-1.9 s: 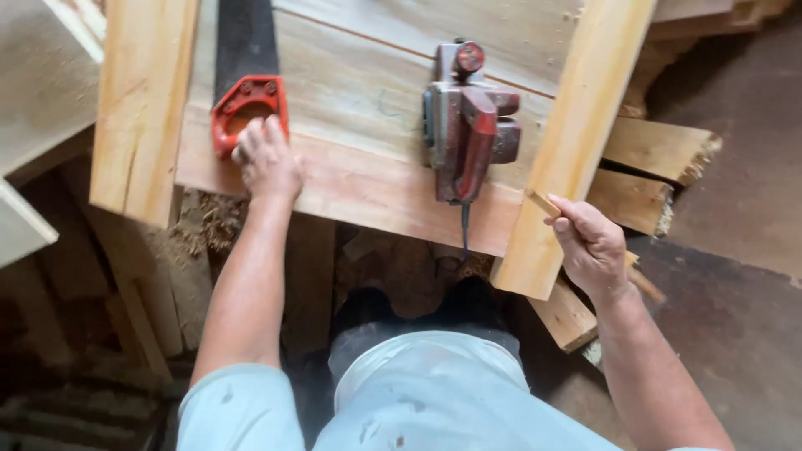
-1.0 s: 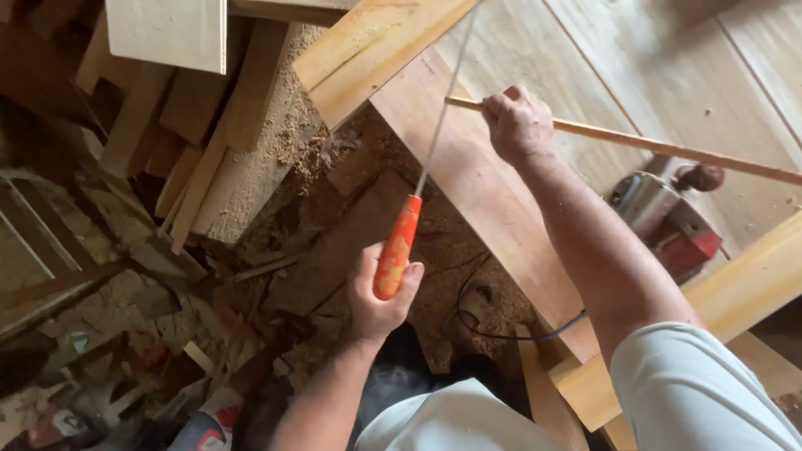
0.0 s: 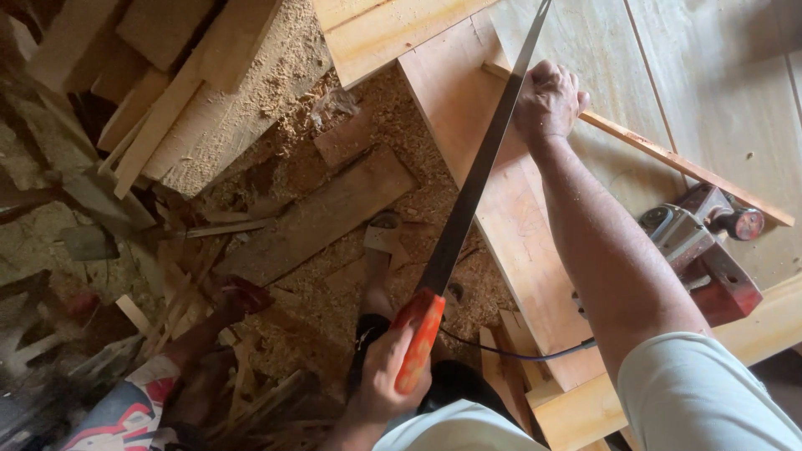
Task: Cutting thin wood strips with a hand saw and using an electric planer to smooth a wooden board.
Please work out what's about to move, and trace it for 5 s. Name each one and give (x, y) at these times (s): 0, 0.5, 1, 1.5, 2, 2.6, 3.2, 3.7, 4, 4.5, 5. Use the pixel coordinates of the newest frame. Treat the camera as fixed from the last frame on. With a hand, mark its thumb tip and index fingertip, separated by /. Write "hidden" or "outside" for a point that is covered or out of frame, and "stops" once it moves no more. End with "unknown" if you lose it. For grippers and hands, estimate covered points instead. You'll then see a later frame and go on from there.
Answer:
hand saw with orange handle: (474, 188) (490, 143) (501, 107) (517, 72) (522, 78) outside stops
red and grey electric planer: (699, 254) (699, 254) (699, 254) (699, 254) (699, 254) (699, 254) (699, 254) (699, 254) (699, 254) (665, 286) (659, 335)
long thin wood strip: (639, 143) (643, 147) (644, 144) (651, 140) (648, 151) outside outside outside (712, 435) (582, 405) (589, 369)
small wooden peg: hidden hidden hidden hidden hidden hidden (618, 240) (624, 170) stops
left hand: (426, 344)/(416, 321) (438, 289)/(439, 253) (456, 264)/(453, 231) (468, 239)/(463, 203) (463, 238)/(453, 201) (598, 182)/(595, 148) (643, 246)/(616, 239) outside (749, 438)/(740, 431) (724, 324)/(695, 308) (759, 379)/(692, 374)
right hand: (538, 82)/(532, 91) (532, 81)/(537, 94) (528, 77)/(533, 91) (526, 74)/(530, 91) (519, 79)/(531, 93) (641, 185)/(636, 187) (717, 369)/(712, 371) outside outside (475, 442)/(473, 429) (455, 401)/(465, 388)

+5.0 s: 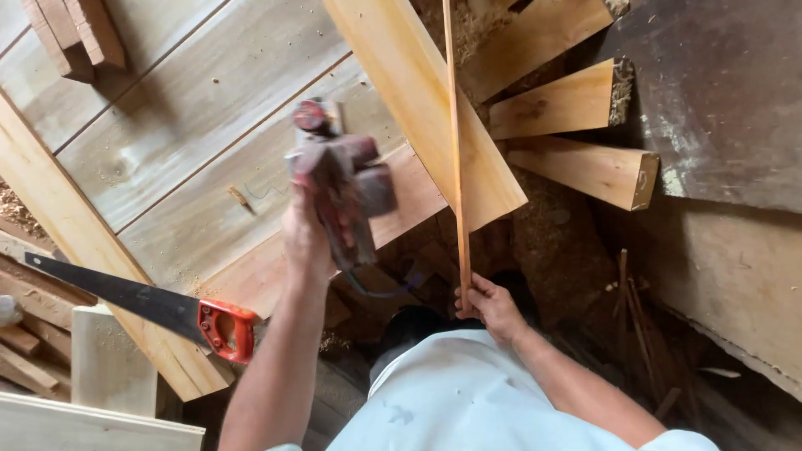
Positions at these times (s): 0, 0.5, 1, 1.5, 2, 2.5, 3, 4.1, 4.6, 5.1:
red and grey electric planer: (336, 182) (436, 261) (444, 203) (441, 41) (421, 145) (437, 252) (433, 133) (432, 261) (428, 178) (392, 43)
long thin wood strip: (455, 144) (446, 135) (444, 106) (447, 180) (441, 165) (436, 142) (442, 170) (429, 149) (430, 155) (437, 207)
left hand: (298, 178)/(332, 192) (410, 297)/(431, 299) (423, 233)/(439, 242) (419, 27)/(443, 49) (400, 162)/(423, 178) (420, 291)/(435, 282) (411, 146)/(434, 160) (414, 305)/(432, 291) (408, 204)/(427, 204) (364, 30)/(385, 26)
right hand: (468, 293)/(467, 274) (462, 284)/(458, 279) (457, 283)/(460, 294) (465, 313)/(456, 309) (467, 292)/(459, 296) (465, 294)/(469, 305) (469, 296)/(462, 301) (457, 286)/(460, 296) (466, 287)/(457, 296) (493, 335)/(485, 332)

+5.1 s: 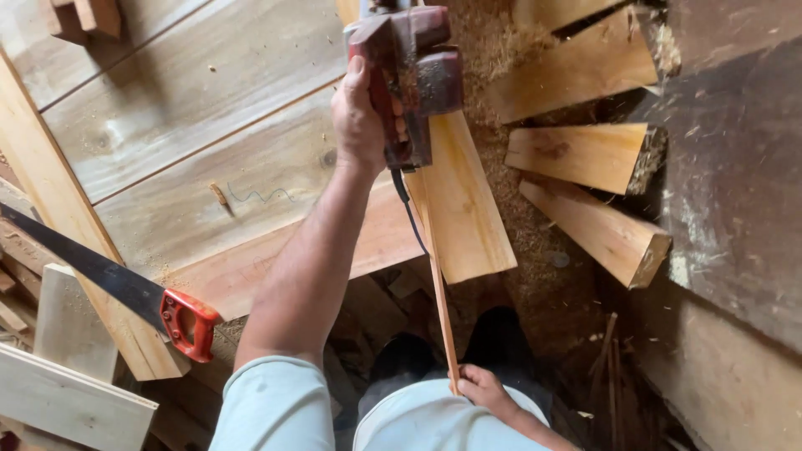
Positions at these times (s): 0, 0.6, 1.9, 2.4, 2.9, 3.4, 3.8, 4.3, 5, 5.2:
hand saw with orange handle: (123, 286) (123, 286) (59, 355) (139, 321) (130, 355) (158, 324) (181, 351) (148, 352) (173, 346) (144, 301)
red and grey electric planer: (401, 69) (309, 136) stops
long thin wood strip: (429, 232) (420, 192) (218, 212) (189, 216) (152, 218) (196, 196) (196, 197) (197, 200) (200, 192) (204, 189)
left hand: (358, 68)/(390, 59) (288, 194)/(265, 166) (115, 400)/(97, 402) (217, 398)/(196, 397) (206, 416)/(188, 413) (235, 386)/(210, 389) (268, 423)/(238, 430) (213, 415)/(186, 413) (242, 416)/(216, 416) (216, 370)/(190, 370)
right hand: (455, 379)/(448, 372) (521, 284)/(524, 278) (186, 261)/(188, 263) (157, 258)/(170, 256) (146, 268)/(153, 264) (174, 248)/(186, 247) (175, 239)/(187, 244) (175, 246)/(185, 242) (180, 243)/(189, 238) (182, 242)/(190, 237)

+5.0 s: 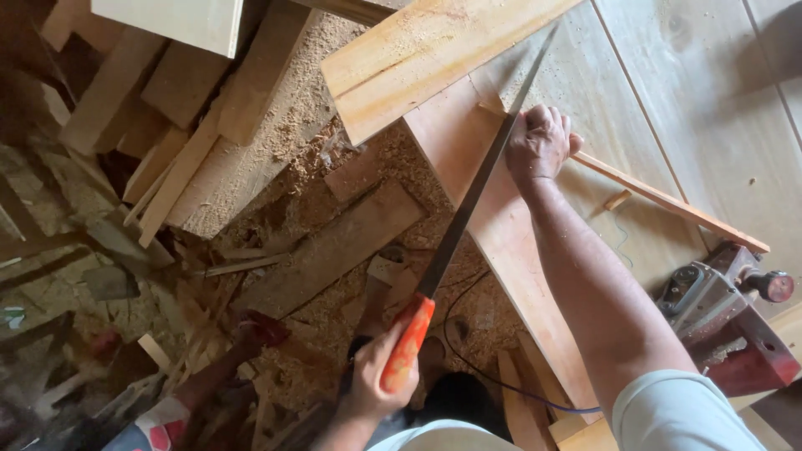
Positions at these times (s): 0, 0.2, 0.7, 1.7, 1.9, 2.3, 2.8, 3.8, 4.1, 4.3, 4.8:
hand saw with orange handle: (470, 203) (506, 132) (458, 36) (454, 30) stops
red and grey electric planer: (724, 319) (724, 319) (724, 319) (724, 319) (724, 319) (724, 319) (724, 319) (687, 353) (611, 427) outside outside
long thin wood strip: (627, 180) (627, 182) (664, 202) outside outside outside outside (571, 414) (585, 421) (596, 411) (598, 404)
small wooden peg: hidden hidden hidden hidden hidden (577, 440) (652, 165) stops
left hand: (417, 339)/(414, 311) (447, 268)/(445, 238) (449, 178)/(476, 127) (569, 371)/(560, 364) (552, 368)/(540, 365) (613, 449)/(600, 443) outside (779, 379)/(722, 379) outside/(629, 450) outside outside
right hand: (518, 115)/(527, 127) (517, 115)/(527, 128) (543, 157)/(546, 157) (576, 392)/(570, 402) (576, 391)/(564, 405) outside outside outside/(468, 438) outside/(478, 443) (473, 440)/(470, 435) (482, 434)/(479, 438)

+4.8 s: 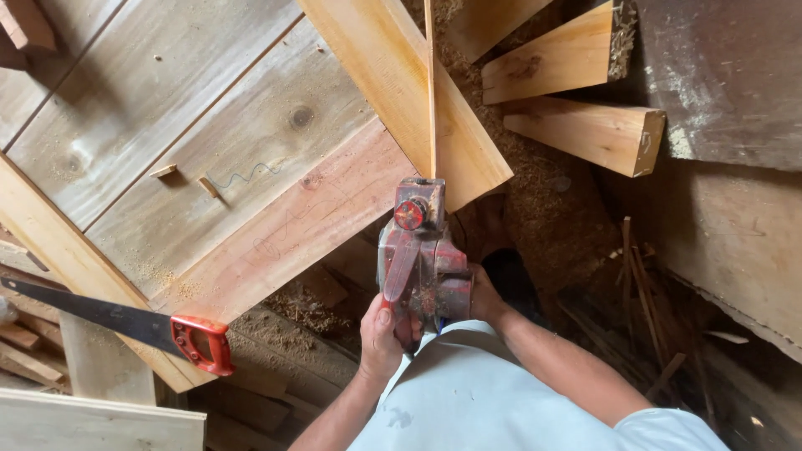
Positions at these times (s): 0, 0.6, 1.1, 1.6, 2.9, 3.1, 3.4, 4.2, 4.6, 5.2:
red and grey electric planer: (420, 261) (433, 173) (428, 22) (406, 219) (396, 56) (400, 187) (409, 267) (410, 43) (277, 180) (269, 344)
long thin wood strip: (432, 138) (441, 119) (440, 183) (436, 142) (430, 169) (429, 146) (424, 135) (434, 179) (402, 125) (387, 135)
left hand: (386, 308)/(412, 290) (395, 205)/(415, 216) outside/(412, 29) (373, 265)/(394, 262) (355, 64)/(387, 88) (359, 225)/(382, 234) (378, 316)/(400, 309) (368, 47)/(398, 64) (222, 213)/(265, 211) (224, 392)/(263, 364)
right hand: (440, 279)/(442, 284) (442, 276)/(438, 277) (461, 318)/(457, 313) (445, 284)/(440, 293) (450, 300)/(442, 300) (442, 284)/(440, 289) (435, 281)/(433, 281) (453, 309)/(446, 311) (415, 259)/(413, 262) (425, 37)/(438, 25)

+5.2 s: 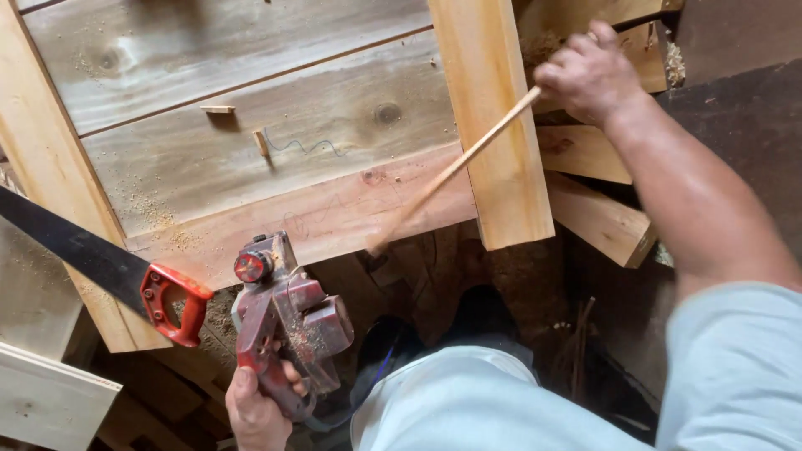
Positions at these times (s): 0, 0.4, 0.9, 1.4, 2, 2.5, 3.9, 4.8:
red and grey electric planer: (286, 326) (365, 268) (478, 267) (486, 264) (586, 71) (491, 201) (546, 53) (444, 289)
long thin wood strip: (461, 160) (512, 160) (495, 172) (478, 165) (470, 189) (475, 177) (448, 193) (469, 183)
left hand: (244, 367)/(280, 346) (336, 314)/(358, 314) (449, 292)/(458, 298) (455, 295)/(464, 297) (559, 50)/(562, 75) (456, 221)/(461, 233) (526, 12)/(525, 47) (415, 336)/(428, 319)
right hand: (537, 93)/(551, 88) (493, 269)/(488, 251) (462, 305)/(463, 312) (447, 320)/(446, 322) (456, 314)/(448, 318) (467, 309)/(457, 312) (453, 318)/(448, 320) (442, 308)/(440, 311)

